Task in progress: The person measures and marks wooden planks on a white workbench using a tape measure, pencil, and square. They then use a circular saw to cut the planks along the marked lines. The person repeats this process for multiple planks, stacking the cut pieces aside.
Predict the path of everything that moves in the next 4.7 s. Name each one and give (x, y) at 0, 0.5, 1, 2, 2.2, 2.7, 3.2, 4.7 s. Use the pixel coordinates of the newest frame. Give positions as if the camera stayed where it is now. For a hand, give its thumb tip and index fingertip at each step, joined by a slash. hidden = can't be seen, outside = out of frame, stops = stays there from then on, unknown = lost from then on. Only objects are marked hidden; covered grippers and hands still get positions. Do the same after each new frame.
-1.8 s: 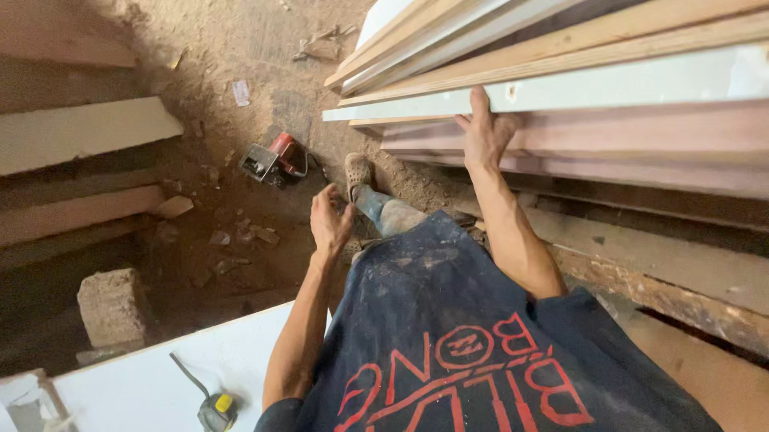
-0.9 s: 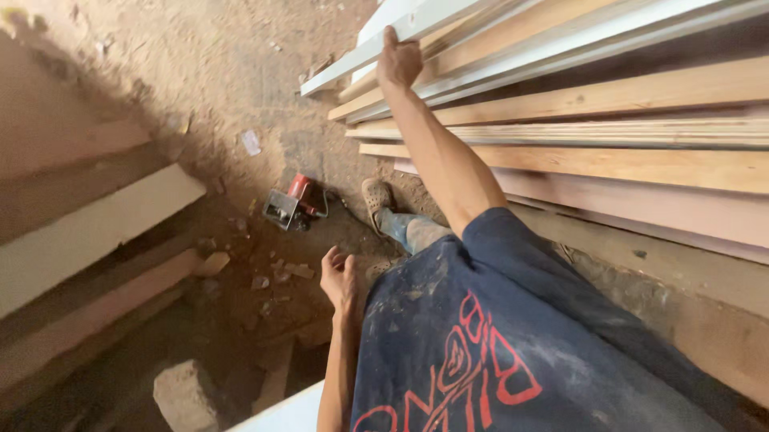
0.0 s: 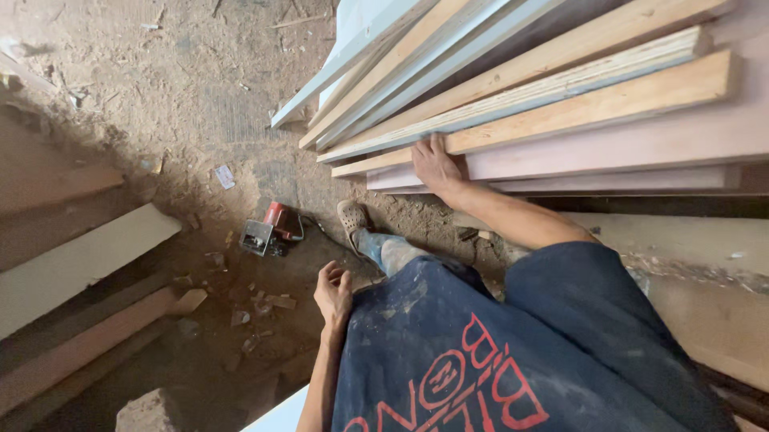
long plywood strip: (541, 121) (372, 15) outside outside outside outside outside outside
left hand: (346, 272)/(333, 262) (350, 256)/(321, 245) (165, 429)/(168, 407) outside outside outside outside outside
right hand: (428, 166)/(426, 153) (358, 215)/(351, 200) (223, 430)/(171, 423) outside outside outside outside (303, 421)/(302, 421)

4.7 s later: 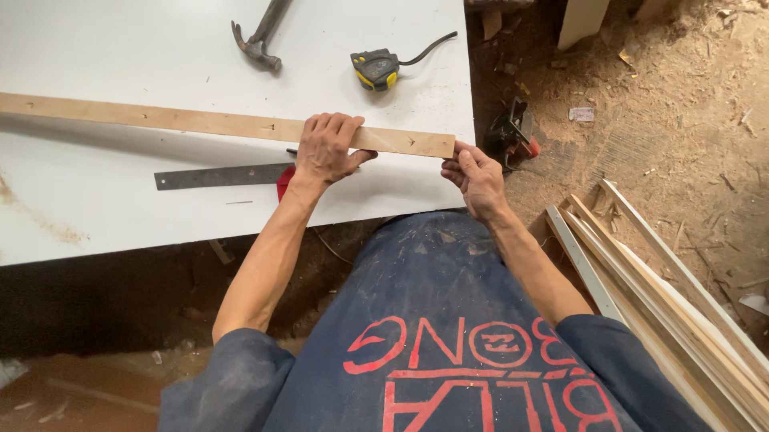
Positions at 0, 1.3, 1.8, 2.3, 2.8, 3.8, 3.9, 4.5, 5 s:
long plywood strip: (180, 120) (210, 119) (215, 123) (251, 135) (251, 135) (251, 135) (251, 135) (259, 123) (273, 105)
red and grey circular saw: (512, 137) (512, 137) (512, 137) (512, 137) (512, 137) (552, 138) (571, 158) (576, 194) (542, 169)
left hand: (374, 156)/(360, 119) (422, 120)/(407, 89) (436, 125)/(425, 92) (501, 162)/(498, 148) (527, 176)/(518, 179) (567, 191)/(561, 187) (577, 180)/(575, 172) (449, 116)/(455, 86) (444, 102)/(437, 77)
right hand: (464, 150)/(450, 142) (490, 106)/(493, 97) (498, 110)/(501, 102) (521, 154)/(508, 157) (490, 175)/(492, 171) (543, 162)/(544, 154) (552, 159)/(564, 150) (567, 212)/(576, 203) (509, 197)/(532, 178)

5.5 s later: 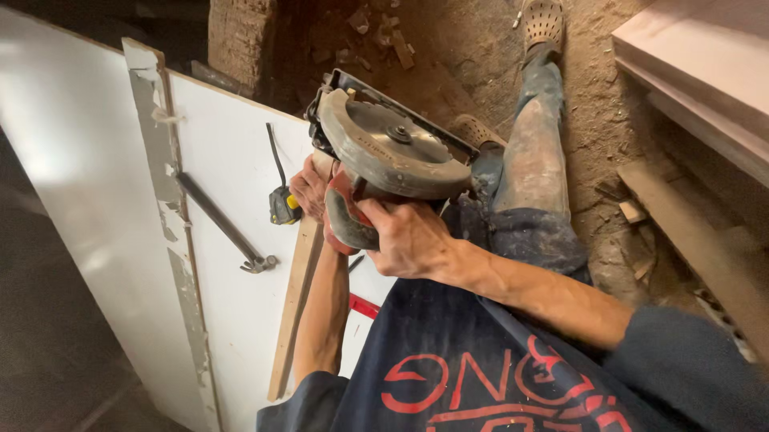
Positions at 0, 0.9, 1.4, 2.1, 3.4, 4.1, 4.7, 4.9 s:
red and grey circular saw: (387, 154) (386, 148) (383, 144) (381, 140) (373, 140) (366, 135) (362, 131) (361, 131)
left hand: (342, 166)/(316, 156) (338, 164)/(312, 160) (351, 168)/(337, 160) (347, 169)/(334, 158) (347, 170)/(332, 157) (351, 159)/(343, 159) (330, 154)/(338, 150) (333, 156)/(338, 149)
right hand: (369, 243)/(361, 204) (374, 239)/(363, 201) (367, 231)/(355, 192) (362, 227)/(352, 192) (353, 221)/(342, 187) (347, 218)/(336, 184) (334, 212)/(330, 182) (330, 209)/(325, 176)

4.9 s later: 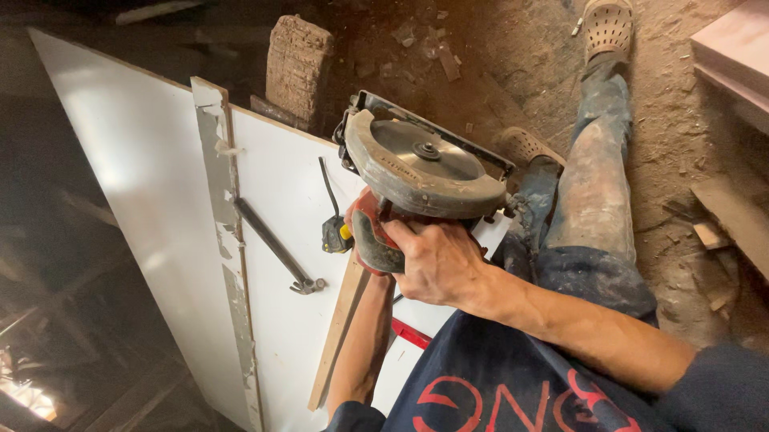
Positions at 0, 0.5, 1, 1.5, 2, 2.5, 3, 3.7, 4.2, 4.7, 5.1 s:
long plywood strip: (354, 280) (355, 279) (358, 290) (360, 292) (402, 284) (402, 284) (402, 284) (344, 312) (348, 307) (354, 315) (353, 323)
red and grey circular saw: (418, 170) (405, 164) (364, 171) outside outside outside outside stops
left hand: (390, 198)/(395, 190) (388, 199)/(391, 183) (393, 197)/(365, 190) (410, 172)/(371, 172) (568, 21)/(566, 26) (571, 65)/(570, 71) (552, 58)/(549, 60) (393, 237)/(395, 227) (346, 304)/(356, 279) (337, 313)/(352, 293) (347, 312)/(358, 295)
right hand: (390, 261)/(386, 227) (381, 258)/(375, 219) (432, 240)/(413, 192) (583, 20)/outside outside (560, 14)/(563, 8) (521, 66)/(516, 62) (401, 125)/(403, 128) (401, 200)/(410, 223) (420, 211)/(426, 228) (422, 242)/(424, 237)

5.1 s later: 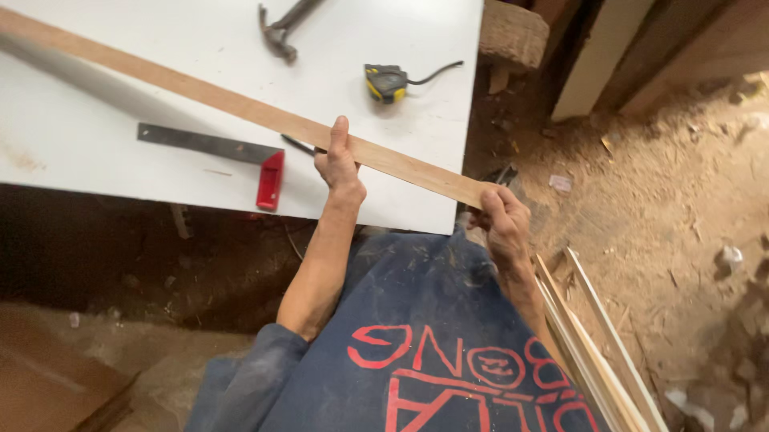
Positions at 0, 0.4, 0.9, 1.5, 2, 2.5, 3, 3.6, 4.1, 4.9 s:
long plywood strip: (228, 102) (234, 99) (222, 89) (209, 76) outside (392, 112) (299, 96) (223, 92) (251, 93) (251, 93)
black pencil: (298, 145) (298, 145) (298, 145) (298, 145) (298, 145) (298, 145) (298, 145) (298, 145) (298, 145) (388, 83)
left hand: (338, 117)/(332, 120) (284, 103)/(269, 114) (281, 89)/(255, 111) (259, 77)/(240, 89) outside (303, 128)/(302, 105) (361, 135)/(376, 115) (255, 105)/(266, 90) (297, 172)/(261, 160) (333, 166)/(319, 151)
right hand: (488, 191)/(475, 188) (492, 186)/(467, 198) (489, 184)/(462, 183) (455, 197)/(460, 184) (355, 127)/(353, 93) (552, 102)/(522, 93) (515, 133)/(486, 120) (530, 134)/(511, 128) (435, 156)/(438, 157) (386, 107)/(406, 104)

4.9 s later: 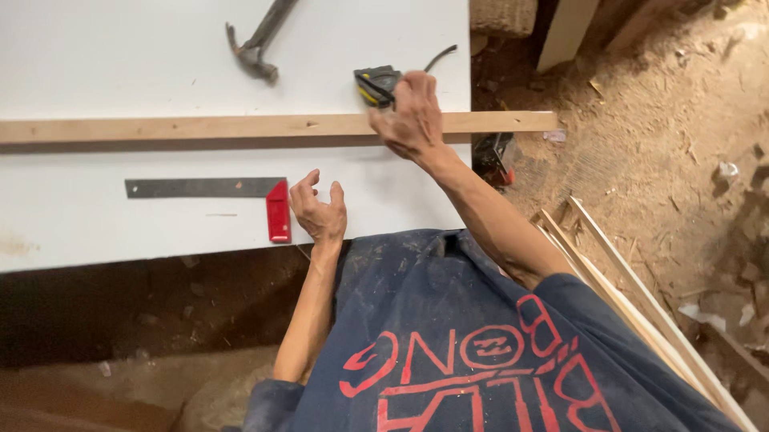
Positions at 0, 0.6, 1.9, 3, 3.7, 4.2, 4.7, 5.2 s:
black and yellow tape measure: (377, 86) (401, 95) (447, 186) (364, 161) (349, 143) (347, 141) (487, 134) (524, 128)
black pencil: (377, 89) (419, 75) (430, 168) (327, 137) (321, 128) (319, 128) (458, 117) (498, 112)
left hand: (334, 185)/(317, 174) (352, 170)/(343, 160) (150, 167)/(146, 176) (311, 188)/(324, 186) (337, 188)/(317, 173) (302, 142)/(294, 93) (245, 127)/(253, 123) (255, 144)/(251, 116)
right hand: (379, 113)/(399, 105) (402, 117)/(419, 108) (428, 182)/(430, 169) (339, 149)/(345, 151) (331, 140)/(337, 136) (335, 138)/(339, 131) (472, 127)/(481, 128) (510, 118)/(515, 116)

